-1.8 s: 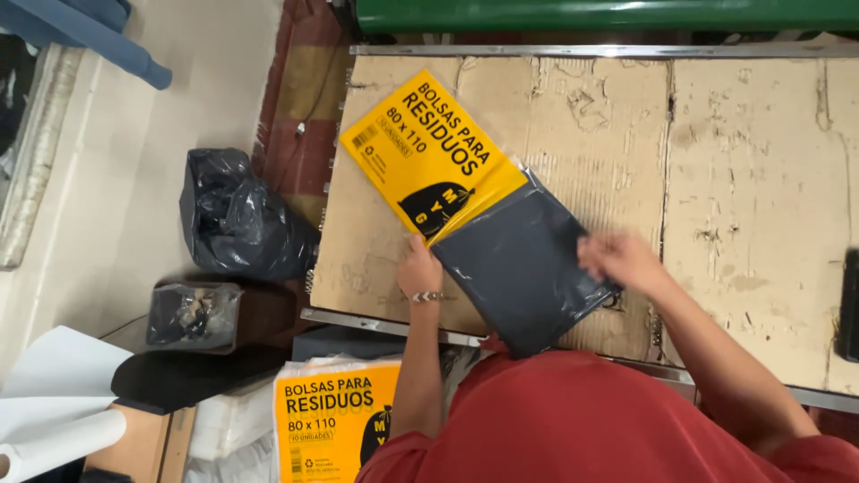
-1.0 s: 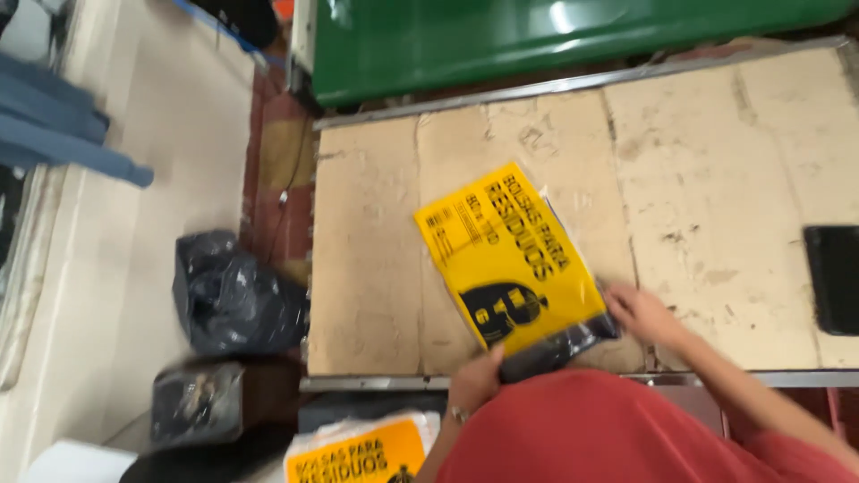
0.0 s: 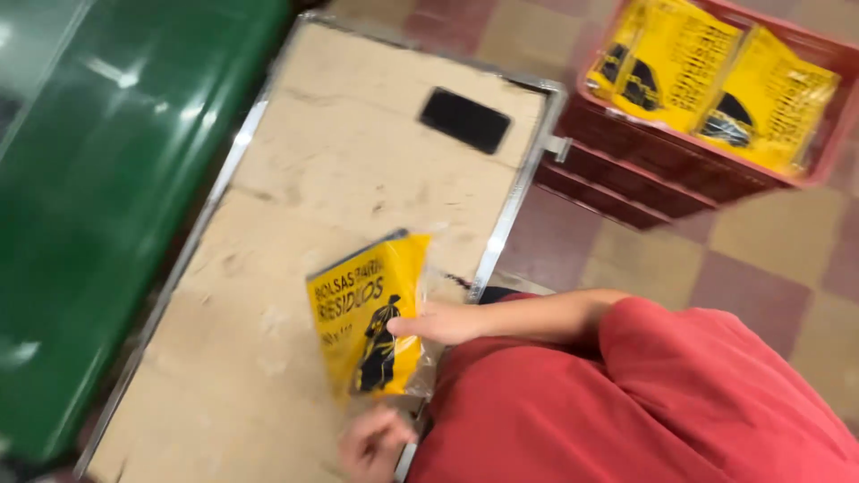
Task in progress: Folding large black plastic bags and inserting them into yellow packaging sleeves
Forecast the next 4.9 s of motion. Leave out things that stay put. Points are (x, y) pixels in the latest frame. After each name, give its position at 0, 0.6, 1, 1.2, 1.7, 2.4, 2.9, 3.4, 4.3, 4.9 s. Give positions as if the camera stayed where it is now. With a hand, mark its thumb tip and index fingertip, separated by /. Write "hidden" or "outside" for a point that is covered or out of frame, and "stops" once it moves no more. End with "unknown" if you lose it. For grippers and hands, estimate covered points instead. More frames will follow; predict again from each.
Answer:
yellow printed packaging sleeve: (369, 317) (755, 20) (757, 73) (757, 73) hidden hidden hidden hidden hidden hidden
left hand: (400, 412)/(398, 400) (360, 377)/(368, 360) (366, 375)/(370, 363) (361, 375)/(364, 365) (340, 393)/(348, 388) (316, 384)/(322, 385) (306, 377)/(315, 378) (199, 311)/(213, 310) (144, 371)/(179, 351) outside
right hand: (396, 317)/(380, 316) (804, 34)/(795, 59) (671, 157)/(681, 185) (582, 166)/(599, 190) (343, 243)/(369, 243) (351, 274)/(333, 245) (350, 272)/(334, 244) (352, 273)/(333, 245) (334, 256)/(325, 239) (381, 305)/(376, 307)

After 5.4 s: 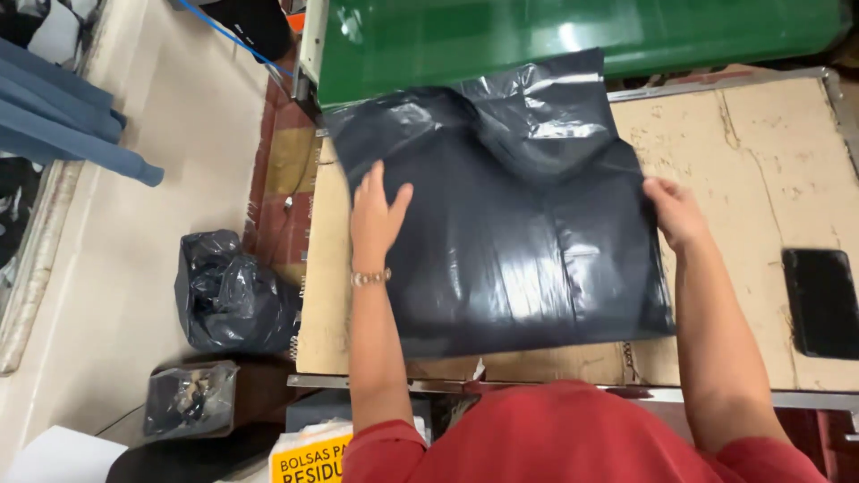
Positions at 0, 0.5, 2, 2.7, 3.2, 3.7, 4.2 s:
large black plastic bags: (503, 221) (501, 192) (503, 200) (489, 223) (484, 223) (473, 207) (470, 259)
left hand: (405, 197)/(383, 174) (379, 330)/(376, 343) (462, 162)/(473, 168) (377, 193)/(383, 200) (432, 193)/(419, 169) (362, 172)/(363, 168) (409, 337)/(411, 327)
right hand: (650, 192)/(642, 194) (656, 286)/(662, 294) (586, 119)/(617, 97) (619, 164)/(606, 161) (551, 174)/(548, 145) (645, 130)/(649, 126) (639, 332)/(644, 320)

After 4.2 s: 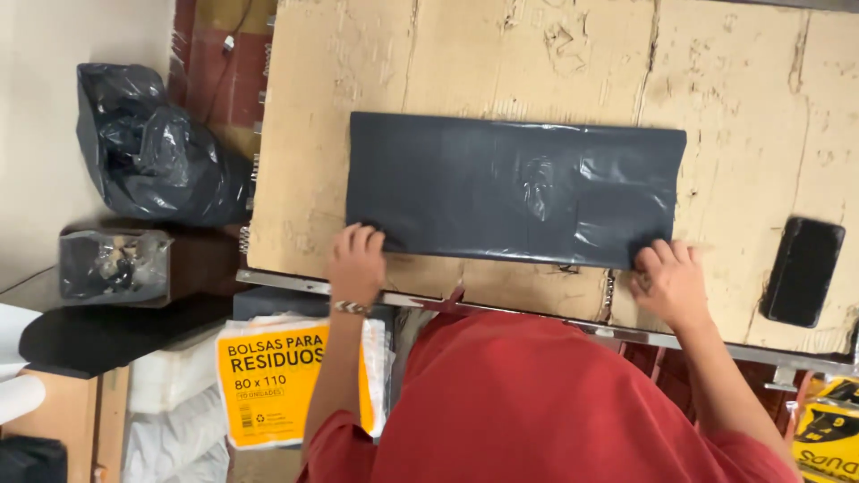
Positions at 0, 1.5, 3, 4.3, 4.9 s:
large black plastic bags: (514, 190) (532, 208) (533, 186) (510, 221) (566, 266)
yellow printed packaging sleeve: (293, 384) (293, 384) (293, 384) (194, 276) (405, 126)
left hand: (386, 246)/(390, 235) (456, 288)/(445, 280) (353, 318)/(356, 311) (270, 230)/(265, 224) (477, 172)/(480, 164)
right hand: (626, 274)/(635, 262) (459, 289)/(463, 254) (588, 181)/(597, 181) (554, 231)/(556, 224) (624, 284)/(623, 274)

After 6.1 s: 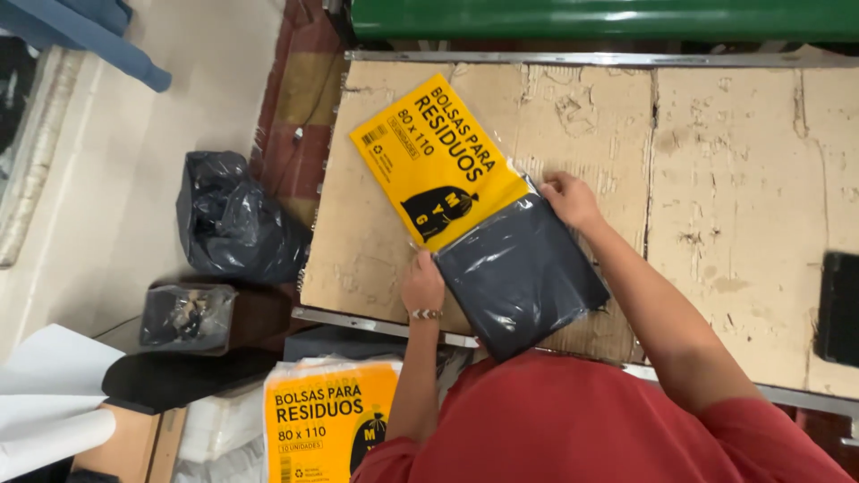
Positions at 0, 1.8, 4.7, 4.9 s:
yellow printed packaging sleeve: (438, 161) (584, 234) hidden hidden
left hand: (427, 255)/(425, 254) (553, 314)/(554, 316) unknown

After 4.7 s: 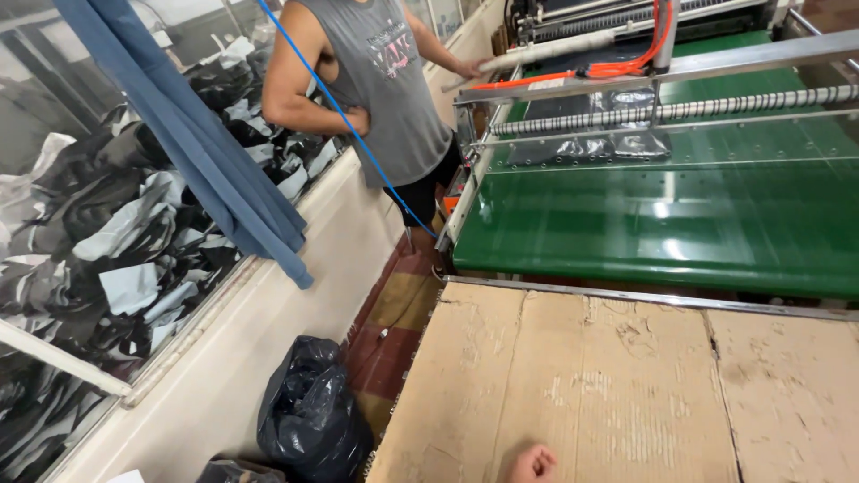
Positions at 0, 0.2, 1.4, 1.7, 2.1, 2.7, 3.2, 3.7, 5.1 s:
large black plastic bags: (591, 127) (591, 127) (591, 127) (591, 127) (606, 218) (620, 354) (605, 349) (594, 352) (577, 232)
right hand: (752, 446)/(763, 421) (702, 452)/(722, 425) (707, 458)/(725, 433) (707, 455)/(725, 432) (709, 459)/(729, 435) outside (742, 434)/(741, 437) outside (729, 373)/(721, 363)

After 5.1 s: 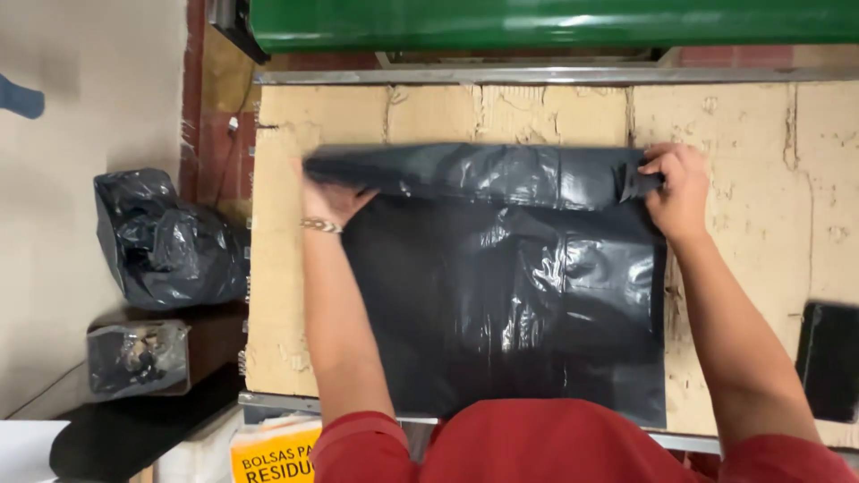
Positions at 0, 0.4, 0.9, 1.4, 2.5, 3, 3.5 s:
large black plastic bags: (503, 279) (513, 292) (583, 287) (696, 471) outside outside outside
left hand: (297, 156)/(355, 154) (351, 175)/(344, 165) (429, 185)/(422, 149) (341, 150)/(338, 142) (490, 370)/(485, 331) (507, 303)/(507, 262) (423, 372)/(428, 350)
right hand: (653, 177)/(648, 170) (690, 173)/(681, 168) (545, 199)/(561, 146) (672, 136)/(677, 125) (506, 398)/(510, 344) (515, 298)/(532, 255) (496, 361)/(515, 313)

